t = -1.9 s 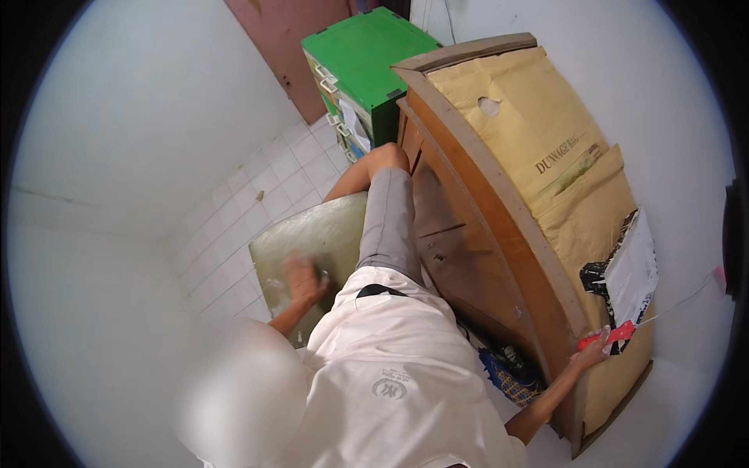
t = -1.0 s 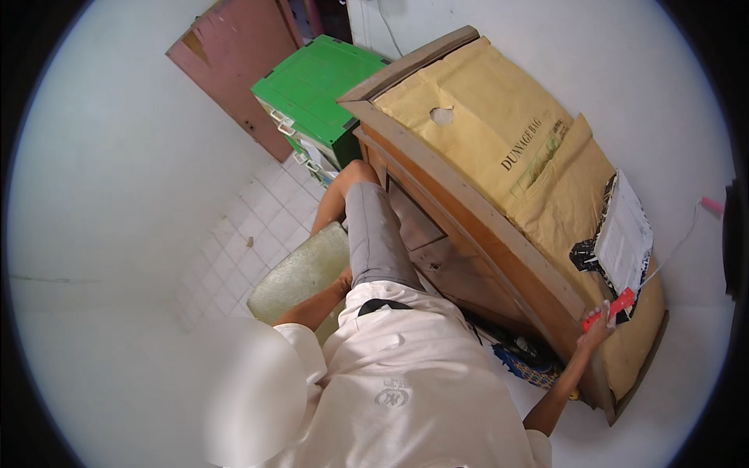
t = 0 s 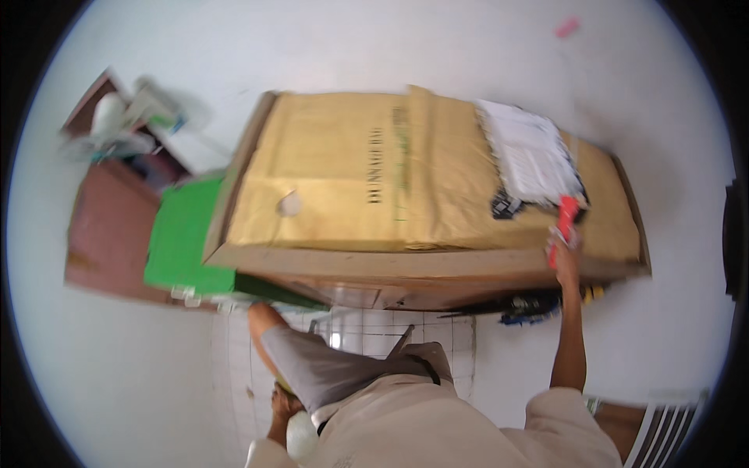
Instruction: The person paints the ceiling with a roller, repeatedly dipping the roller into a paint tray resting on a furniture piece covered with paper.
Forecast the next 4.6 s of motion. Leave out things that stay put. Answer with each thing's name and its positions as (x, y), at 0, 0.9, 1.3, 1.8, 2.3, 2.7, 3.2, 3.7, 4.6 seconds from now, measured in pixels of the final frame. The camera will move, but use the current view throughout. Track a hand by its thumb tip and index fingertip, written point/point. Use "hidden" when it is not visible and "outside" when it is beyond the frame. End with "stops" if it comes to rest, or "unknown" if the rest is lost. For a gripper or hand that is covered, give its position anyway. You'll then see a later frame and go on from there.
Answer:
long paint roller with red handle and pink head: (573, 152) (580, 141) (575, 135) (553, 120) (548, 115) (554, 124) (612, 214) (593, 215) (600, 213)
left hand: (307, 399)/(273, 382) (303, 380)/(270, 374) (267, 364)/(250, 358) (325, 241)/(303, 220) (372, 222)/(355, 229) (375, 221)/(352, 228) (374, 228)/(357, 234) stops
right hand: (551, 230)/(556, 229) (557, 223)/(559, 227) (549, 216)/(551, 219) (538, 216)/(542, 215) (534, 217)/(536, 218) (534, 212)/(538, 214) (612, 315)/(626, 290) (611, 300)/(618, 275) (625, 291)/(631, 266)

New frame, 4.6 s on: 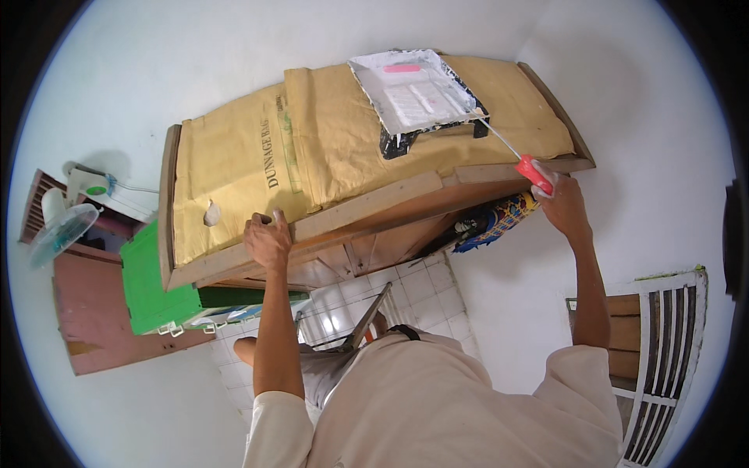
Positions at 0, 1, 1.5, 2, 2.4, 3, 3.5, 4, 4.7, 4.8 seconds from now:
long paint roller with red handle and pink head: (482, 121) (476, 122) (483, 118) (491, 124) (480, 124) (493, 136) (488, 140) (493, 152) (470, 171) (466, 171)
left hand: (276, 211)/(267, 223) (277, 212)/(267, 223) (277, 212)/(268, 223) (277, 212)/(268, 223) (278, 212)/(269, 224) (277, 211)/(267, 224) (277, 212)/(268, 224) (278, 210)/(265, 219) (296, 217)/(274, 224) (299, 220)/(273, 223)
right hand: (539, 187)/(538, 161) (535, 179)/(532, 154) (539, 179)/(539, 155) (552, 185)/(549, 160) (534, 177)/(531, 150) (553, 202)/(550, 175) (548, 214)/(544, 183) (548, 231)/(550, 218) (487, 253)/(496, 251) (478, 252)/(487, 250)

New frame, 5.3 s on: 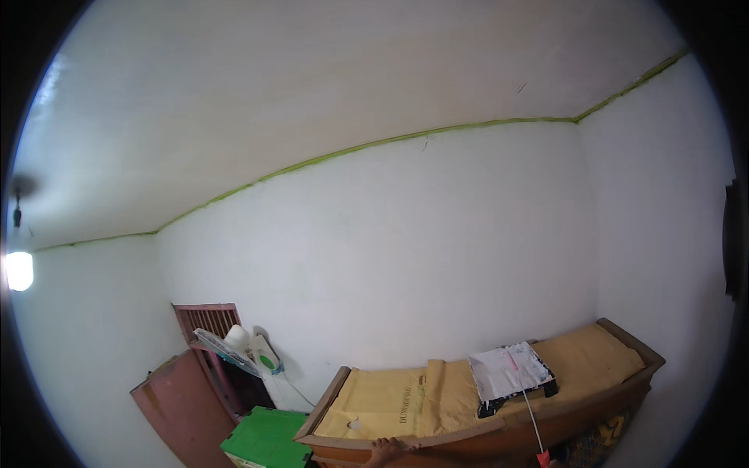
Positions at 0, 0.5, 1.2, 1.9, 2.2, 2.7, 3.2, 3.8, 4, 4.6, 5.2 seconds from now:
long paint roller with red handle and pink head: (530, 412) (532, 416) (533, 420) (517, 396) (483, 325) (487, 231) (483, 192) (473, 187) (478, 187) (493, 191) (482, 191)
right hand: outside/(541, 450) outside/(536, 457) outside/(534, 465) (517, 461)/(518, 467) (482, 401)/(473, 400) (475, 281)/(466, 288) (472, 234)/(463, 240) (460, 227)/(451, 229) (464, 228)/(456, 231) (481, 239)/(473, 242) (470, 235)/(460, 241)

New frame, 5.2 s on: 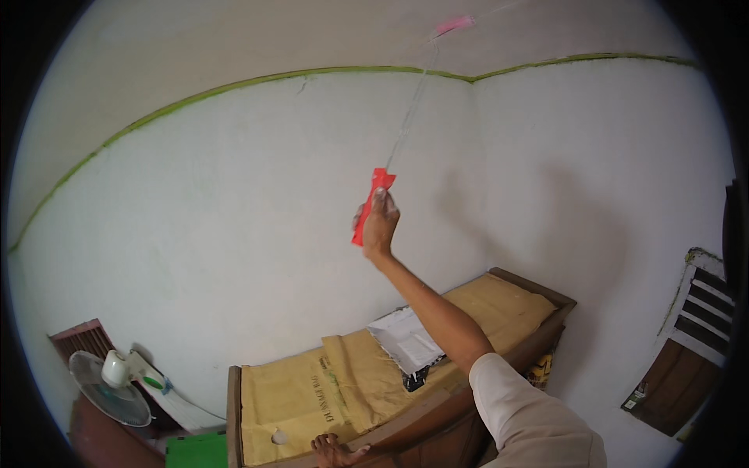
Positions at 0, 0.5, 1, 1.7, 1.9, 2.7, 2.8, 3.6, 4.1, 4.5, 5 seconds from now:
long paint roller with red handle and pink head: (401, 132) (430, 134) (440, 135) (416, 139) (408, 149) (391, 132) (386, 136) (424, 128) (415, 133) (434, 134) (469, 119)
right hand: (383, 187)/(368, 196) (410, 195)/(394, 194) (423, 207)/(405, 210) (391, 221)/(378, 222) (387, 227)/(375, 228) (372, 183)/(363, 193) (363, 188)/(354, 197) (398, 189)/(387, 194) (392, 212)/(386, 207) (412, 208)/(400, 206) (437, 184)/(423, 191)

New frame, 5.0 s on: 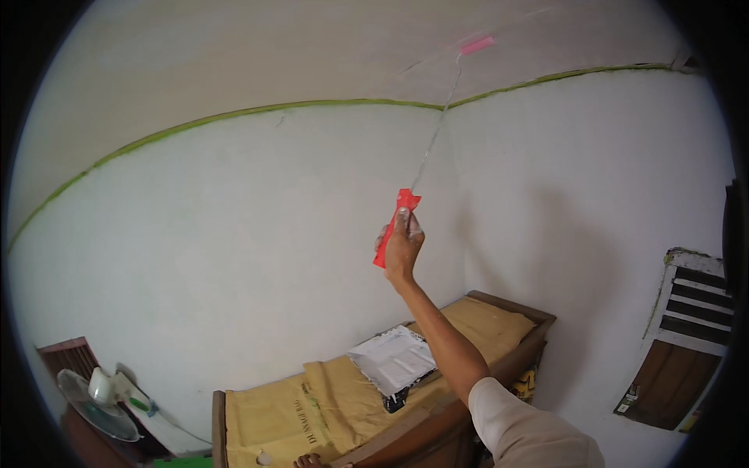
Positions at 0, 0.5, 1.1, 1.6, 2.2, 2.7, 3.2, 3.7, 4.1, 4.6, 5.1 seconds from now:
long paint roller with red handle and pink head: (429, 151) (414, 168) (450, 161) (418, 176) (457, 157) (457, 166) (476, 173) (453, 176) (497, 159) (479, 154) (418, 168)
left hand: (350, 465)/(317, 456) (349, 466)/(317, 456) (345, 466)/(316, 457) outside/(316, 460) (334, 462)/(315, 455) (341, 462)/(320, 460) (342, 463)/(316, 456) (341, 465)/(317, 458) (337, 463)/(316, 462) (343, 464)/(319, 462) (343, 464)/(315, 455)
right hand: (401, 214)/(388, 221) (394, 255)/(382, 256) (425, 234)/(409, 244) (403, 280)/(389, 272) (433, 252)/(417, 254) (436, 279)/(420, 267) (459, 278)/(438, 273) (424, 302)/(411, 286) (466, 250)/(447, 253) (454, 228)/(433, 242) (401, 245)/(384, 260)

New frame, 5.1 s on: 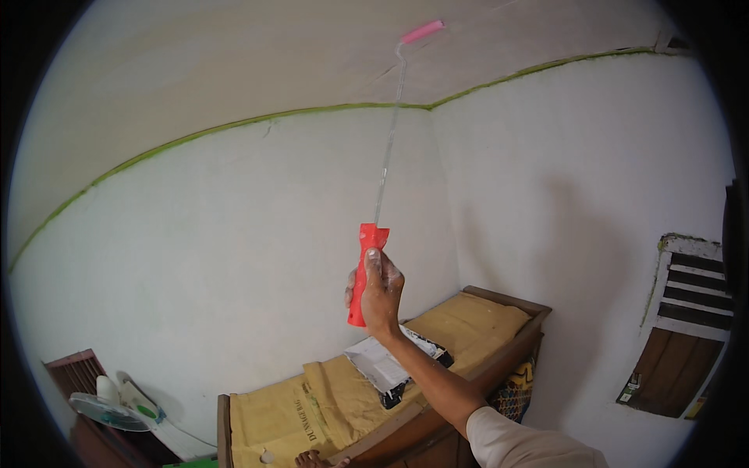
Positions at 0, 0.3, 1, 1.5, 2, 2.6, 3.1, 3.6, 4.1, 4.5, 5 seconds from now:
long paint roller with red handle and pink head: (385, 173) (401, 167) (390, 167) (378, 189) (323, 193) (267, 201) (224, 189) (223, 216) (395, 355) (410, 356) (377, 358)
left hand: (343, 460)/(316, 452) (343, 462)/(316, 453) (346, 460)/(319, 455) (347, 462)/(318, 454) (349, 462)/(314, 453) (347, 445)/(312, 443) (349, 446)/(314, 444) (349, 448)/(313, 443) (343, 447)/(312, 443) outside unknown
right hand: (373, 246)/(359, 260) (387, 234)/(376, 248) (375, 228)/(364, 237) (375, 288)/(375, 292) (387, 298)/(385, 290) (325, 264)/(324, 259) (277, 225)/(279, 229) (271, 262)/(277, 271) (425, 413)/(431, 411) (430, 412)/(438, 412) (414, 414)/(416, 411)

